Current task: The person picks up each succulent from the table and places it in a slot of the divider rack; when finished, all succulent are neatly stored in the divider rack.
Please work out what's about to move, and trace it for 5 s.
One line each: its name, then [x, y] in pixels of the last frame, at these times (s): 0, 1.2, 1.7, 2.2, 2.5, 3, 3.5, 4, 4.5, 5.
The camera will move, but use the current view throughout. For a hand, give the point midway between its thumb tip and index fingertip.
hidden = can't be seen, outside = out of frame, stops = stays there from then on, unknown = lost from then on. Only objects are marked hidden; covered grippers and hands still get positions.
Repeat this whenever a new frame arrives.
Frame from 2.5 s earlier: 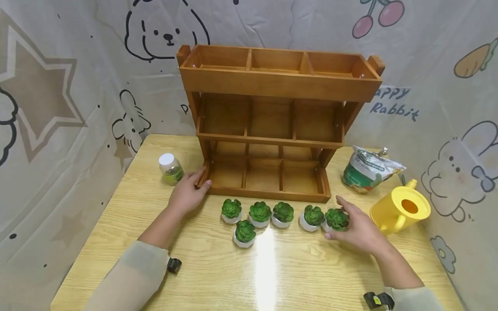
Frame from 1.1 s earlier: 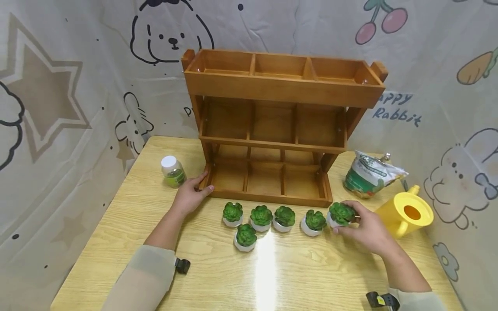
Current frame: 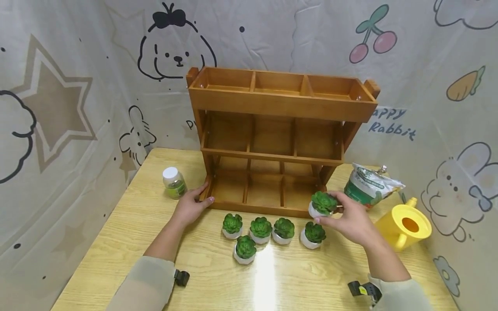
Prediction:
green succulent in white pot: [322, 206] [291, 191] [277, 184] [267, 180] [260, 175] [247, 163] [240, 154] [233, 146] [230, 139] [227, 134]
right hand: [317, 205] [286, 189] [274, 182] [264, 179] [256, 175] [244, 164] [237, 155] [232, 147] [229, 140] [226, 136]

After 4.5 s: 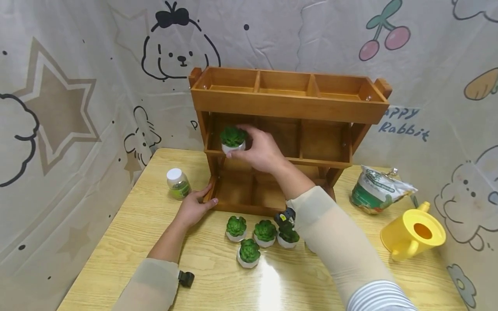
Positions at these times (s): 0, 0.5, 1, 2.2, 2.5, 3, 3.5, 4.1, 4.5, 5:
right hand: [233, 141] [230, 137] [230, 141] [240, 142] [242, 146] [256, 156] [267, 165] [280, 176] [288, 183] [295, 190]

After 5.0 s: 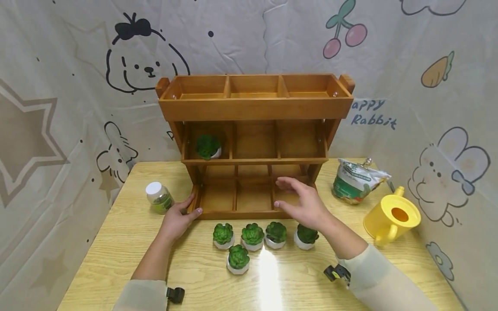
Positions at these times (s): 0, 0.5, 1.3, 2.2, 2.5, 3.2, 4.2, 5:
green succulent in white pot: [306, 236] [306, 236] [306, 236] [306, 236] [307, 235] [307, 235] [305, 228] [303, 219]
right hand: [275, 191] [283, 199] [294, 213] [298, 226] [300, 230] [300, 233] [300, 228] [299, 218]

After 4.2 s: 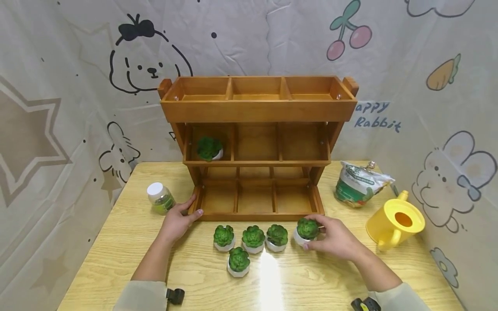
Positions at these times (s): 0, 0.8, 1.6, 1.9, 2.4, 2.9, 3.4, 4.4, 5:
green succulent in white pot: [307, 232] [305, 222] [296, 208] [292, 202] [286, 192] [277, 180] [272, 169] [268, 150] [263, 145]
right hand: [302, 231] [300, 221] [292, 209] [287, 202] [282, 193] [274, 181] [270, 171] [265, 152] [261, 147]

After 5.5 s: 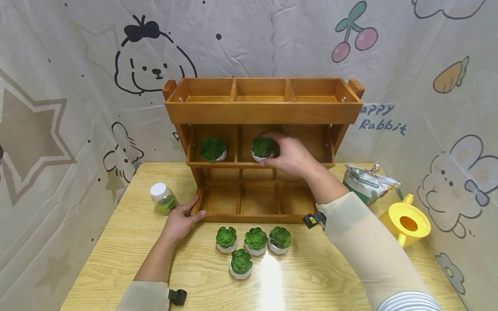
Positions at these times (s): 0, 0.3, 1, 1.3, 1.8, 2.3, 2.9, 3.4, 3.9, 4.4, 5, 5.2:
right hand: [260, 150] [259, 152] [260, 151] [263, 150] [268, 151] [275, 156] [280, 163] [281, 174] [281, 183] [281, 195] [282, 210] [280, 215]

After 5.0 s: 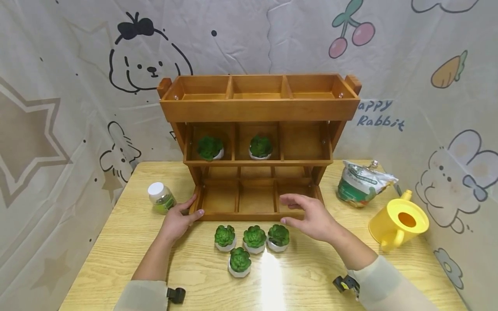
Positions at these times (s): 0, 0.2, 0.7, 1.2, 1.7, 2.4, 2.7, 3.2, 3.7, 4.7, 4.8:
green succulent in white pot: [278, 238] [278, 238] [278, 238] [278, 238] [278, 237] [279, 237] [280, 237] [285, 228] [288, 220] [297, 199] [297, 196]
right hand: [280, 208] [279, 213] [275, 227] [275, 234] [274, 235] [276, 236] [276, 235] [281, 228] [284, 221] [292, 201] [293, 198]

